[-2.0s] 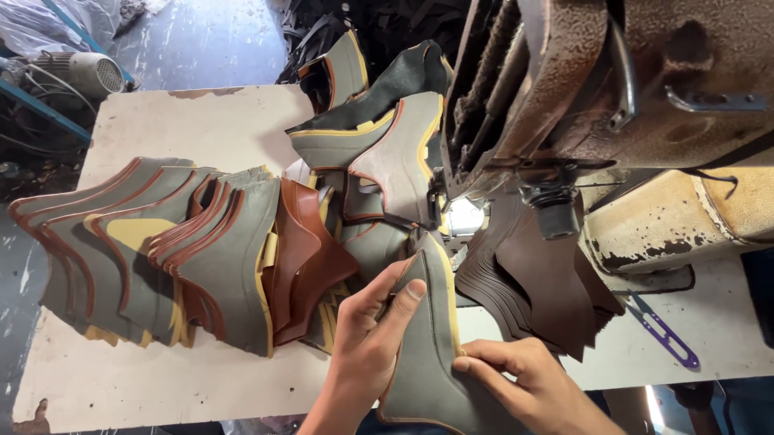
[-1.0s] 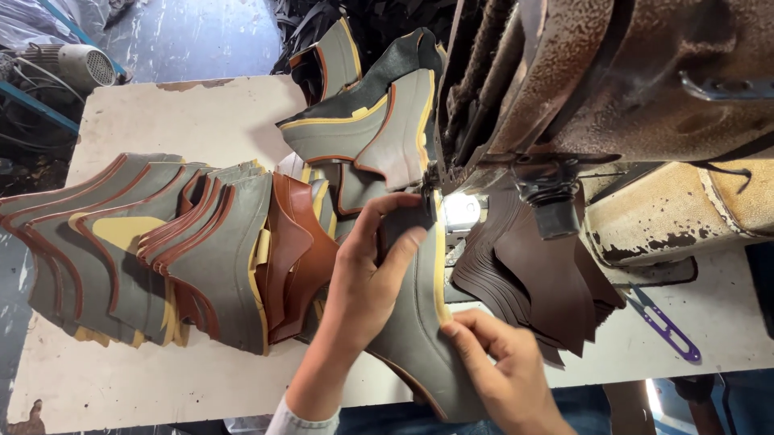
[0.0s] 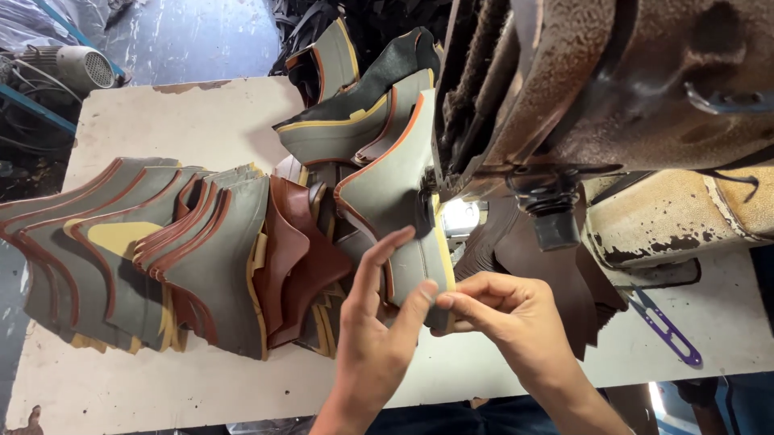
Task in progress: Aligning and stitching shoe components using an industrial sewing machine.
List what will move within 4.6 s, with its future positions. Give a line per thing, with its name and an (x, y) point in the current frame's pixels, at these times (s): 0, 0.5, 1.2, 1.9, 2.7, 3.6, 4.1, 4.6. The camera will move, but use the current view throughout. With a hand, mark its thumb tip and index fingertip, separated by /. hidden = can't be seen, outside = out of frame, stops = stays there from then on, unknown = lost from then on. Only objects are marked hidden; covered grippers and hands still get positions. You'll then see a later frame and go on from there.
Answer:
grey shoe upper with yellow trim: (402, 208) (398, 179) (386, 182) stops
stack of grey uppers with red-brown backs: (300, 256) (300, 256) (299, 237) (319, 272) (319, 281) (314, 262) (318, 258) (332, 279)
dark brown leather piece: hidden (555, 281) (550, 279) (523, 281) (428, 318) (400, 335) (395, 327) (467, 364)
left hand: (427, 293)/(412, 233) (417, 250)/(410, 219) (352, 278)/(282, 211) (361, 318)/(319, 270) (364, 332)/(337, 278) (330, 316)/(326, 290) (185, 308)/(190, 321) (274, 342)/(259, 331)
right hand: (450, 302)/(442, 303) (437, 282)/(426, 287) (573, 272)/(586, 270) (562, 301)/(562, 287) (455, 297)/(444, 315) (387, 307)/(391, 304) (397, 283)/(400, 304) (464, 331)/(486, 373)

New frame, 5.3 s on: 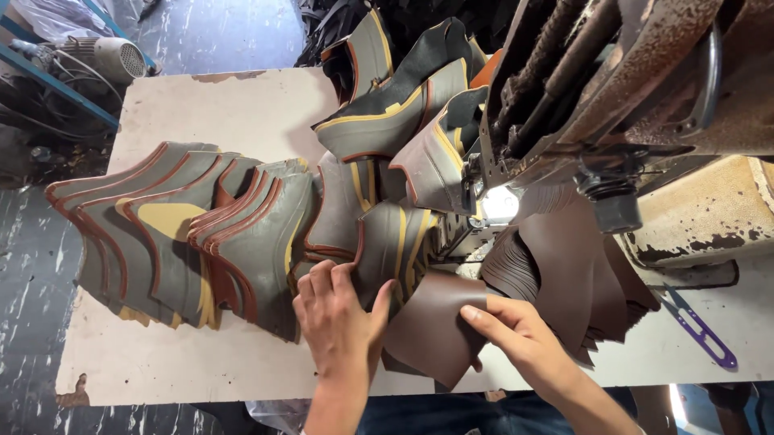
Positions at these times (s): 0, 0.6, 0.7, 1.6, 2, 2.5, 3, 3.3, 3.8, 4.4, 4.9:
grey shoe upper with yellow trim: (377, 254) (302, 309) (296, 330) (441, 335) (445, 305) (437, 293) (447, 228) (441, 193) (433, 155) (401, 109) (424, 119)
grey shoe upper with yellow trim: hidden hidden hidden hidden hidden hidden hidden hidden hidden (416, 311) (392, 281)
dark brown leather piece: (435, 326) (397, 291) (393, 299) hidden hidden hidden hidden hidden hidden hidden hidden
dark brown leather piece: hidden hidden hidden (575, 253) (575, 253) (575, 253) (575, 253) (575, 253) (575, 253) (577, 263) (555, 256)
left hand: (388, 282)/(349, 269) (316, 335)/(311, 307) (311, 360)/(272, 308) (436, 274)/(453, 248) (461, 246)/(465, 219) (448, 208)/(446, 190) (447, 235)/(442, 193) (441, 196)/(382, 135) (447, 241)/(442, 216) (446, 191)/(419, 153) (375, 325)/(359, 326)
right hand: (471, 314)/(454, 329) (414, 278)/(416, 299) (417, 278)/(423, 305) (475, 362)/(469, 373) (456, 337)/(446, 339) (463, 326)/(449, 329) (491, 267)/(480, 260) (496, 265)/(484, 259) (465, 269)/(452, 272) (595, 257)/(599, 257) (574, 289)/(577, 273)

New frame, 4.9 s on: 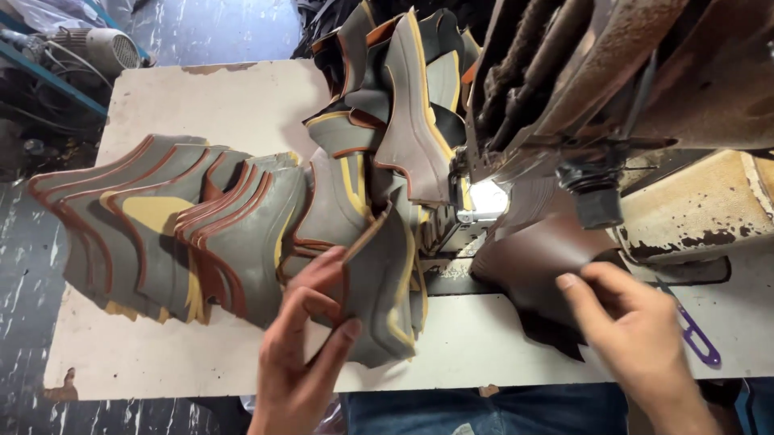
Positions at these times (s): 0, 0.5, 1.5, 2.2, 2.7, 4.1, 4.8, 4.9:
grey shoe upper with yellow trim: (377, 288) (409, 274) (426, 305) (429, 249) (420, 204) (414, 164) stops
dark brown leather piece: hidden hidden hidden hidden hidden (512, 308) (607, 342) (615, 341)
left hand: (358, 333)/(342, 334) (393, 292)/(379, 295) (431, 249)/(448, 221) (442, 281)/(434, 216) (429, 221)/(369, 152) (469, 349)/(472, 298) (607, 357)/(595, 336) (615, 356)/(608, 340)
right hand: (567, 293)/(570, 276) (439, 316)/(424, 324) (451, 346)/(438, 348) (473, 282)/(458, 285) (472, 280)/(462, 273) (520, 347)/(490, 344) (586, 361)/(586, 375) (607, 348)/(608, 373)

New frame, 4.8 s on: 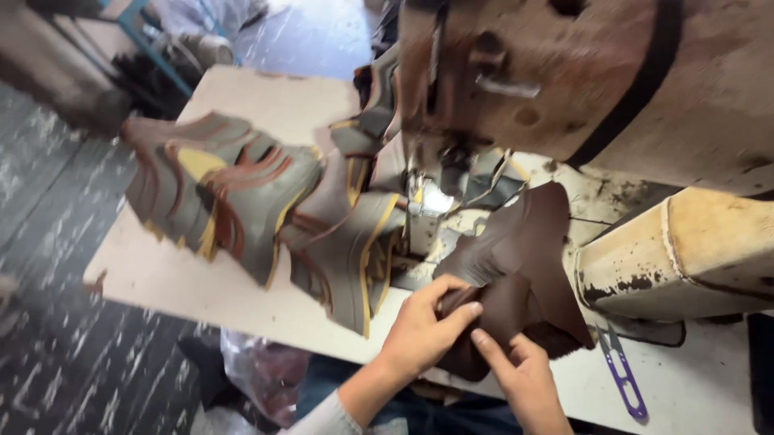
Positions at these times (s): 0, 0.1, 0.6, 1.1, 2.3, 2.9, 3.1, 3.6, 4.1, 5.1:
grey shoe upper with yellow trim: (348, 254) (348, 254) (328, 226) (400, 263) (376, 280) (367, 289) (371, 288) (372, 265) (372, 238) (373, 147)
dark brown leather piece: (493, 320) (496, 317) (462, 325) hidden hidden hidden hidden hidden hidden hidden
left hand: (471, 313)/(472, 300) (474, 311)/(475, 301) (301, 246)/(302, 224) (337, 254)/(330, 206) (355, 207)/(365, 175) (339, 226)/(345, 248) (350, 230)/(364, 229) (362, 206)/(375, 180) (366, 205)/(375, 169) (368, 205)/(372, 185)
right hand: (483, 343)/(483, 358) (501, 335)/(497, 356) (485, 342)/(480, 345) (377, 285)/(369, 274) (370, 302)/(364, 293) (378, 316)/(367, 295) (377, 316)/(367, 296) (371, 294)/(365, 291) (386, 264)/(379, 260) (374, 229)/(373, 231)

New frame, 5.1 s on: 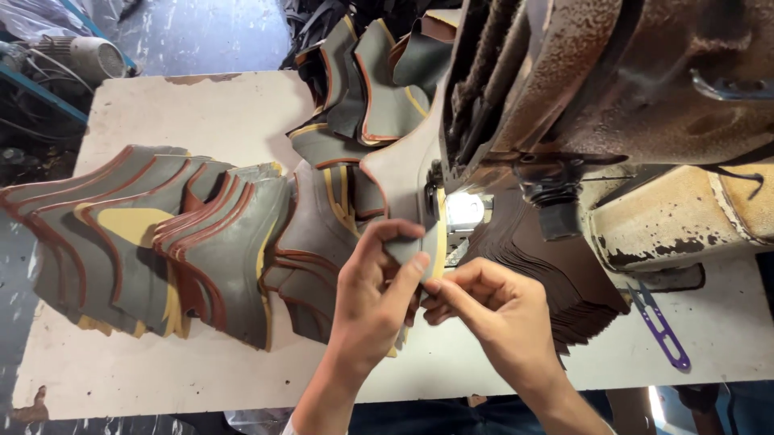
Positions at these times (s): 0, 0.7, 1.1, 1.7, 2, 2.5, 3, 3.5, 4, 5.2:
grey shoe upper with yellow trim: (409, 187) (361, 81) stops
grey shoe upper with yellow trim: hidden hidden (314, 282) (396, 312) (401, 372) (405, 335) (408, 308) (416, 247) (394, 203) (378, 164)
dark brown leather piece: hidden hidden hidden (523, 265) (523, 265) (523, 265) (523, 265) (523, 265) (523, 265) (550, 264)
stack of dark brown leather pieces: (538, 263) (511, 286) (512, 295) stops
left hand: (423, 264)/(419, 236) (350, 194)/(340, 175) (299, 294)/(274, 275) (387, 339)/(370, 303) (380, 308)/(404, 270) (413, 266)/(419, 241) (418, 243)/(412, 203) (420, 242)/(410, 191) (410, 276)/(410, 229) (299, 300)/(270, 281)
right hand: (436, 291)/(433, 292) (508, 315)/(550, 258) (562, 267)/(566, 263) (440, 331)/(426, 320) (458, 380)/(447, 373) (432, 366)/(422, 370) (444, 331)/(433, 332) (473, 290)/(462, 276) (428, 299)/(422, 299) (589, 267)/(596, 255)

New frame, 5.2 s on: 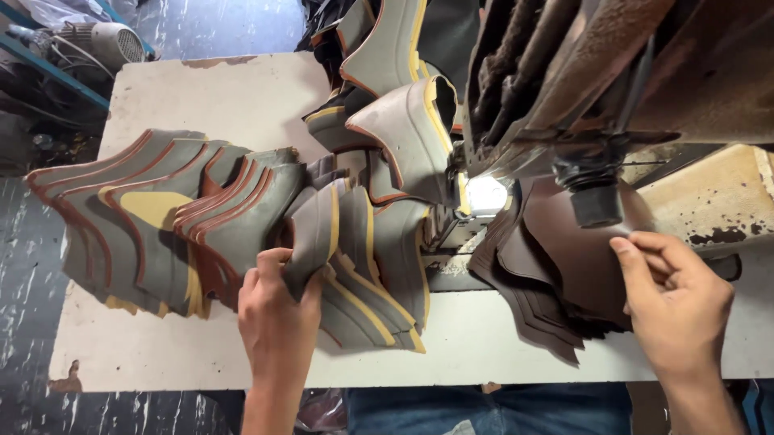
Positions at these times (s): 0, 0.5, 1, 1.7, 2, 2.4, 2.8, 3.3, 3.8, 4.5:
grey shoe upper with yellow trim: (314, 242) (408, 277) (434, 330) (431, 296) (438, 278) (443, 233) (428, 194) (420, 148) (404, 146) (404, 146)
grey shoe upper with yellow trim: hidden hidden hidden hidden hidden hidden hidden (325, 250) (343, 269) (412, 279)
dark brown leather piece: hidden (557, 245) (557, 245) (557, 245) (557, 245) (557, 245) (557, 245) (557, 245) (575, 251) hidden
left hand: (319, 279)/(291, 259) (421, 321)/(408, 305) (429, 285)/(447, 248) (438, 234)/(441, 202) (446, 250)/(445, 190) (442, 231)/(440, 177) (451, 256)/(439, 215) (445, 202)/(438, 182) (345, 222)/(325, 211) (419, 310)/(374, 251)
right hand: (621, 251)/(629, 240) (459, 343)/(436, 327) (482, 374)/(467, 364) (457, 343)/(446, 343) (478, 302)/(462, 302) (501, 272)/(488, 265) (471, 286)/(457, 279) (516, 245)/(502, 229) (615, 240)/(628, 224) (445, 323)/(430, 323)

